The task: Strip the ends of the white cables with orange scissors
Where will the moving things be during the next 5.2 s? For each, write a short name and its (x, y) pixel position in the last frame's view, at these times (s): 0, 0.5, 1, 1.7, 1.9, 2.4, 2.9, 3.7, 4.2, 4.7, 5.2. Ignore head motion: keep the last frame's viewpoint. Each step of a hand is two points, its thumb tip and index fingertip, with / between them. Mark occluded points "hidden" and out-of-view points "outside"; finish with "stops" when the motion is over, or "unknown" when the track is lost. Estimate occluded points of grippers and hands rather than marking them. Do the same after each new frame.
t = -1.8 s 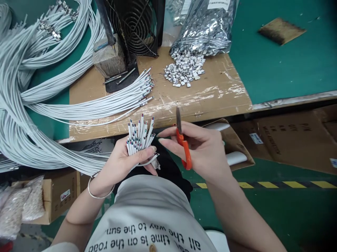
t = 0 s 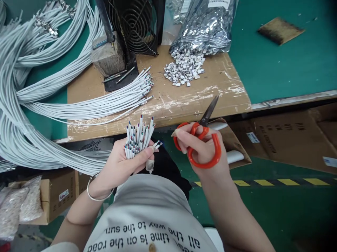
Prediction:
orange-handled scissors: (201, 131) (174, 146) (207, 134) (176, 155) (174, 155) (172, 157) (172, 157) (242, 137) (195, 149) (176, 157) (168, 158)
bundle of white cables: (137, 143) (140, 145) (138, 142) (133, 143) (133, 143) (132, 144) (133, 145) (129, 148) (129, 142) (131, 143) (131, 144)
left hand: (155, 146)/(152, 152) (159, 150)/(152, 157) (158, 146)/(153, 149) (153, 144)/(152, 149) (152, 145)/(152, 150) (152, 145)/(153, 150) (153, 146)/(156, 150) (151, 148)/(153, 156) (150, 142)/(152, 151) (152, 143)/(153, 148) (151, 145)/(150, 146)
right hand: (173, 129)/(182, 144) (152, 143)/(171, 158) (183, 128)/(183, 146) (164, 151)/(185, 166) (167, 152)/(182, 166) (166, 153)/(180, 167) (168, 150)/(182, 167) (208, 129)/(209, 158) (174, 140)/(178, 154) (158, 151)/(173, 162) (162, 154)/(178, 167)

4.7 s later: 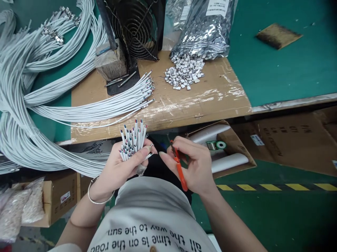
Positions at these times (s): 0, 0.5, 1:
orange-handled scissors: (177, 159) (169, 160) (170, 160)
right hand: (159, 153)/(174, 164) (163, 156)/(180, 169) (164, 153)/(181, 169)

